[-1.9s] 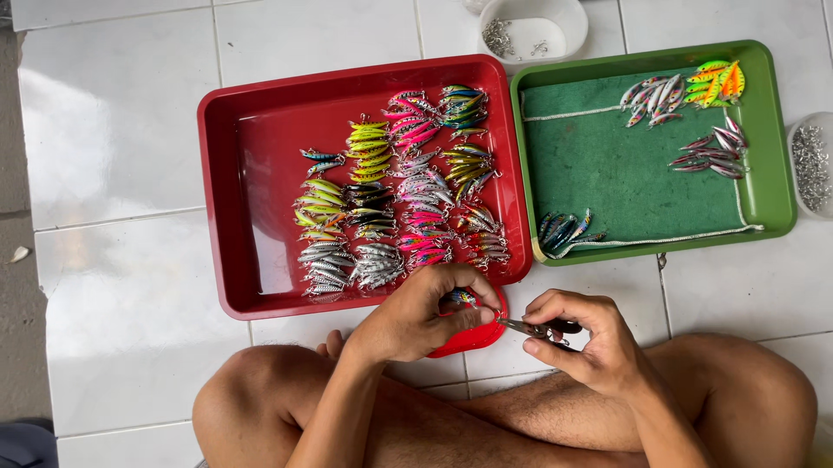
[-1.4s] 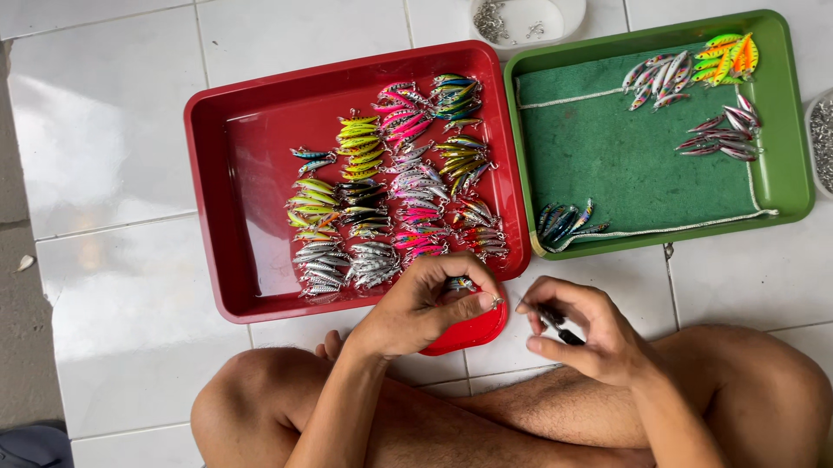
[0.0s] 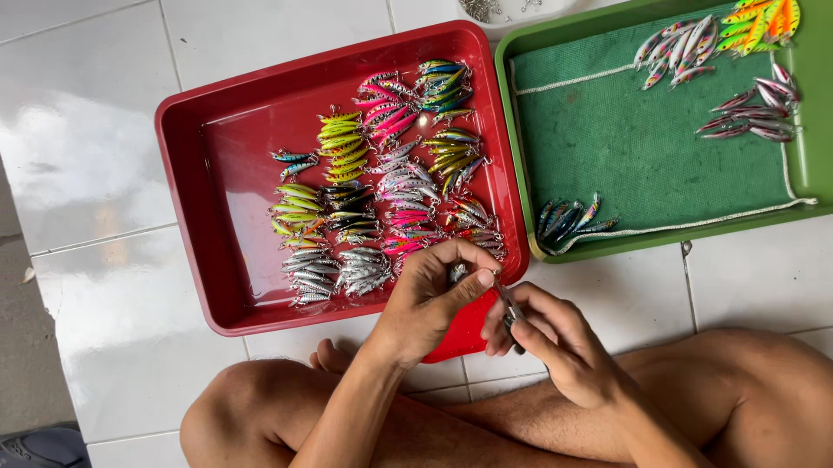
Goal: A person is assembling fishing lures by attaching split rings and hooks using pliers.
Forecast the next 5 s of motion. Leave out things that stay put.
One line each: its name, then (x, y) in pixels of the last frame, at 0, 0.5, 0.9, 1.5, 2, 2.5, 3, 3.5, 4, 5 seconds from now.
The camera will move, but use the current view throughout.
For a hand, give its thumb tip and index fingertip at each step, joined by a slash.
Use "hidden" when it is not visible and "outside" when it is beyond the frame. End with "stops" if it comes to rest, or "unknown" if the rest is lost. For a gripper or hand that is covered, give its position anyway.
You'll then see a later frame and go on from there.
black-handled split ring pliers: (515, 316) (517, 326) (508, 321) (511, 316) (534, 292) (538, 288) (507, 294) (513, 317) (505, 292) (502, 299)
blue striped fishing lure: (458, 273) (456, 271) (463, 274) (462, 269) (467, 253) (480, 275) (469, 270) (464, 272) hidden hidden
small metal split ring: (496, 279) (501, 276) (504, 277) (509, 273) (531, 234) (540, 235) (491, 263) (487, 264) hidden hidden
left hand: (495, 276)/(496, 275) (496, 276)/(500, 274) (499, 278)/(506, 279) (497, 277)/(499, 254) (480, 260)/(479, 252) (496, 277)/(497, 264) (486, 271)/(490, 272) (474, 270)/(480, 272) (469, 297)/(479, 287) (476, 293)/(479, 309)
right hand: (514, 323)/(495, 320) (523, 308)/(495, 328) (518, 312)/(478, 330) (524, 305)/(490, 323) (545, 273)/(505, 282) (550, 274)/(511, 285) (510, 291)/(495, 320) (513, 295)/(494, 322) (509, 310)/(508, 297) (508, 317)/(495, 297)

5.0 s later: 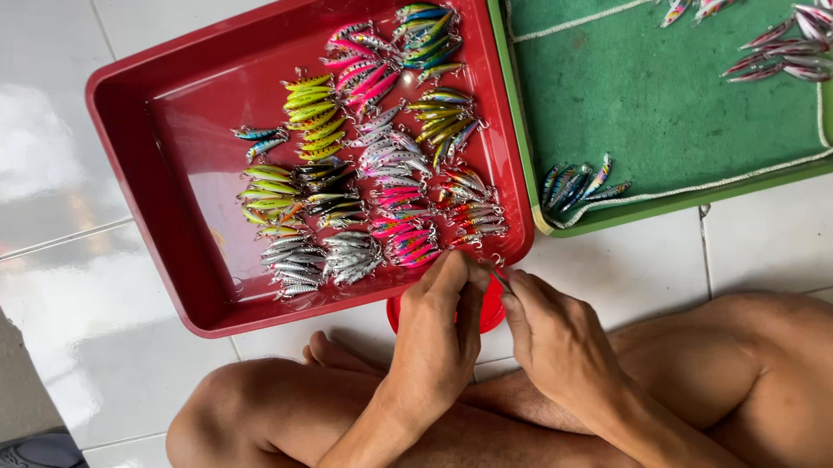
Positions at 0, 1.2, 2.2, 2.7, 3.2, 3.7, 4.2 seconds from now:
black-handled split ring pliers: (502, 282) (516, 310) (542, 319) (540, 316) (530, 315) (538, 333) (531, 325)
blue striped fishing lure: hidden (433, 253) (452, 282) (453, 278) (457, 277) (468, 277) (468, 279)
small metal split ring: hidden hidden (486, 294) (491, 294) (492, 295) (497, 290) (497, 277)
left hand: (474, 282)/(478, 300) (436, 260)/(447, 252) (468, 304)/(470, 249) (473, 292)/(480, 246) (466, 293)/(472, 250) (487, 307)/(491, 250) (482, 284)/(490, 252)
right hand: (511, 301)/(495, 279) (506, 316)/(516, 305) (518, 323)/(513, 320) (517, 323)/(512, 317) (520, 323)/(510, 326) (531, 322)/(512, 341) (526, 318)/(510, 339)

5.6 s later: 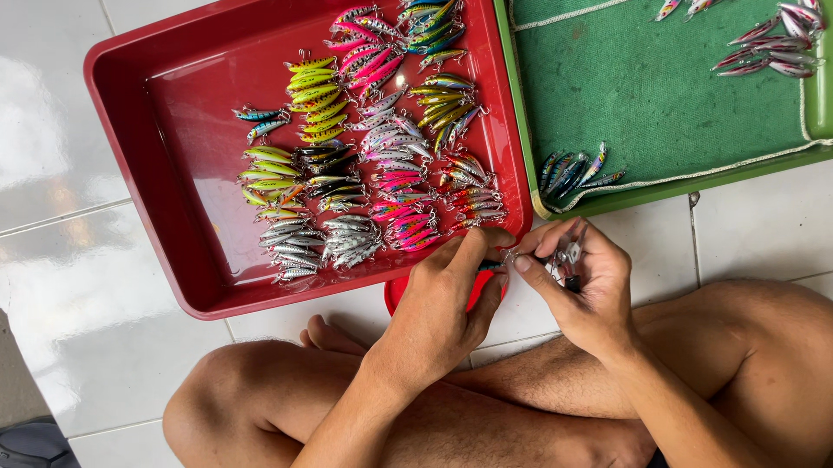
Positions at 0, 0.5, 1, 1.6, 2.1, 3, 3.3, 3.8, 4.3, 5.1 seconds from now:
black-handled split ring pliers: (564, 265) (571, 267) (560, 273) (562, 264) (562, 275) (587, 304) (584, 285) (556, 316) (524, 309) (530, 335)
blue striped fishing lure: (489, 265) (491, 266) (467, 257) (475, 260) (482, 271) (484, 273) (483, 273) (490, 284) (461, 259) (465, 262)
small metal split ring: (510, 255) (514, 254) (508, 264) (512, 273) (512, 290) (530, 301) (533, 298) (538, 313) (501, 269) (514, 273)
left hand: (504, 275)/(515, 239) (506, 276)/(515, 242) (479, 267)/(479, 215) (489, 281)/(510, 242) (517, 283)/(523, 248) (529, 291)/(527, 255) (526, 290)/(527, 251) (532, 306)/(547, 257) (501, 278)/(487, 221) (509, 277)/(491, 224)
right hand: (515, 259)/(539, 258) (522, 256)/(549, 259) (512, 266)/(534, 266) (516, 272)/(536, 269) (516, 294)/(540, 286) (537, 303)/(557, 305) (542, 304)/(556, 295) (541, 315)/(498, 309) (532, 320)/(505, 322) (539, 312)/(503, 352)

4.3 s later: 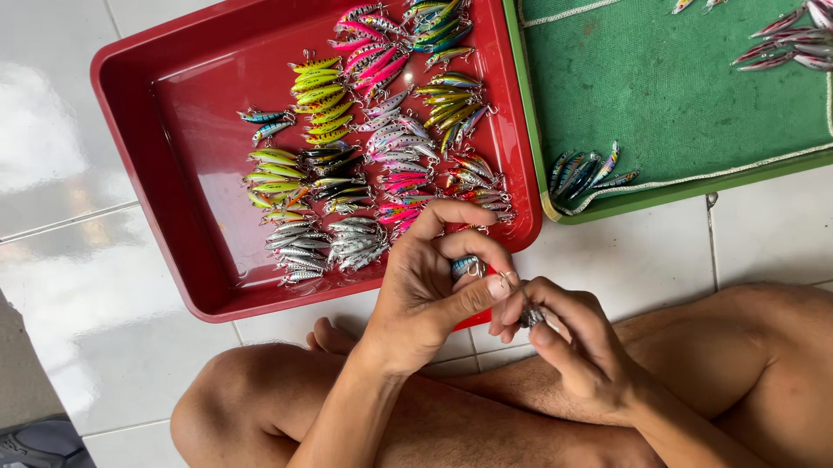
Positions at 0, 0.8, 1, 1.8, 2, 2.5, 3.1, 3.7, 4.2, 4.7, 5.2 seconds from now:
black-handled split ring pliers: (530, 316) (536, 343) (542, 350) (542, 348) (525, 335) (538, 340) (527, 332) (518, 314) (522, 322) (568, 289) (579, 282)
blue striped fishing lure: (465, 265) (469, 267) (473, 269) (473, 268) (473, 268) (469, 267) (465, 266) (468, 268) (470, 268) (461, 248) (447, 259)
small metal split ring: (506, 276) (519, 278) (523, 279) (523, 273) (520, 270) (523, 266) (520, 266) (519, 267) (519, 268) (568, 204) (584, 205)
left hand: (506, 285)/(492, 225) (514, 284)/(496, 228) (519, 284)/(497, 228) (516, 277)/(485, 228) (515, 272)/(483, 230) (514, 271)/(473, 231) (512, 268)/(467, 232) (510, 268)/(470, 232) (511, 269)/(474, 233) (458, 272)/(462, 238) (454, 260)/(450, 225)
right hand: (538, 328)/(510, 328) (546, 320)/(509, 359) (547, 318)/(523, 368) (546, 314)/(525, 367) (538, 311)/(498, 358) (541, 307)/(517, 355) (535, 304)/(506, 347) (534, 303)/(491, 340) (536, 305)/(494, 353) (572, 245)/(553, 287) (594, 242)/(563, 282)

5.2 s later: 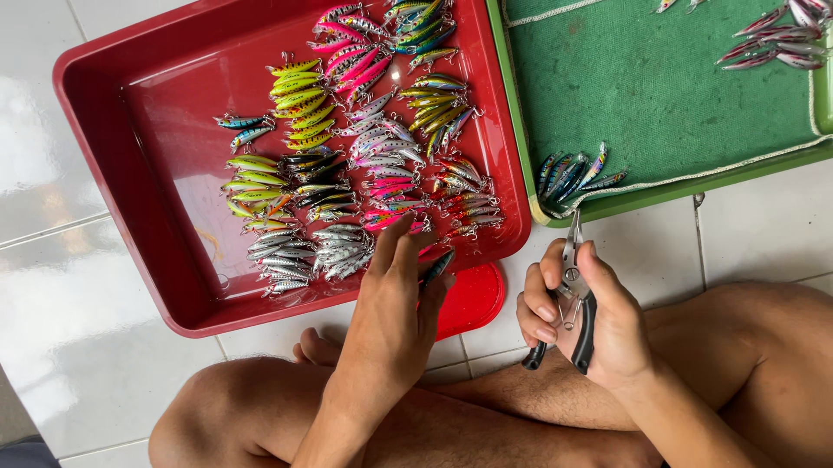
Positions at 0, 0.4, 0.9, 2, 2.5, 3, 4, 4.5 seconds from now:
black-handled split ring pliers: (571, 289) (532, 290) (499, 292) (489, 273) (501, 272) (502, 279) (528, 333) (522, 317)
blue striped fishing lure: (437, 268) (453, 255) (471, 246) (471, 251) (480, 251) (486, 263) (485, 260) (479, 251)
small metal split ring: (575, 209) (529, 222) hidden hidden hidden hidden hidden hidden
left hand: (445, 268)/(439, 232) (452, 260)/(453, 263) (474, 269)/(481, 252) (473, 267)/(483, 249) (482, 269)/(483, 257) (492, 283)/(491, 265) (491, 281)/(492, 270) (494, 273)/(495, 258)
right hand: (585, 247)/(556, 288) (541, 259)/(510, 295) (504, 275)/(484, 311) (490, 266)/(488, 312) (505, 285)/(496, 319) (505, 297)/(511, 306) (513, 293)/(510, 340) (513, 282)/(508, 333)

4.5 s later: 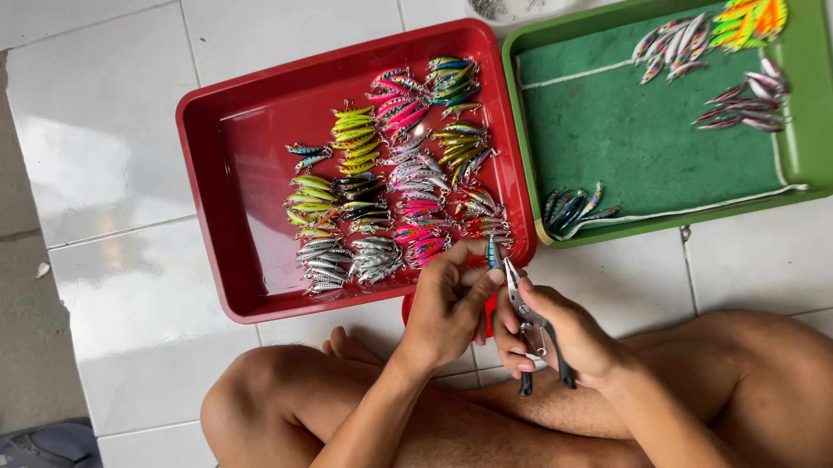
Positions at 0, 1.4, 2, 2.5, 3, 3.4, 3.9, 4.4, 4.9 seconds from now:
black-handled split ring pliers: (526, 315) (531, 279) (626, 216) (607, 177) (530, 302) (495, 322) (524, 338) (545, 408) (534, 403)
blue striped fishing lure: (492, 254) hidden hidden (303, 140) stops
blue striped fishing lure: hidden hidden hidden hidden (423, 256) (372, 236) (416, 273) (444, 326) (427, 336)
small metal split ring: hidden hidden hidden hidden hidden (459, 285) (467, 303) (514, 346) (496, 346)
left hand: (503, 272)/(505, 261) (290, 157)/(300, 137) (299, 146)/(298, 131) (435, 219)/(438, 201) (423, 263)/(435, 256) (365, 257)/(380, 228) (426, 285)/(449, 276) (494, 344)/(515, 321) (487, 353)/(494, 349)
right hand: (519, 284)/(514, 329) (530, 275)/(511, 291) (602, 222)/(610, 194) (593, 188)/(605, 179) (512, 321)/(515, 294) (478, 335)/(493, 326) (511, 362)/(494, 333) (572, 398)/(522, 426) (558, 388)/(511, 417)

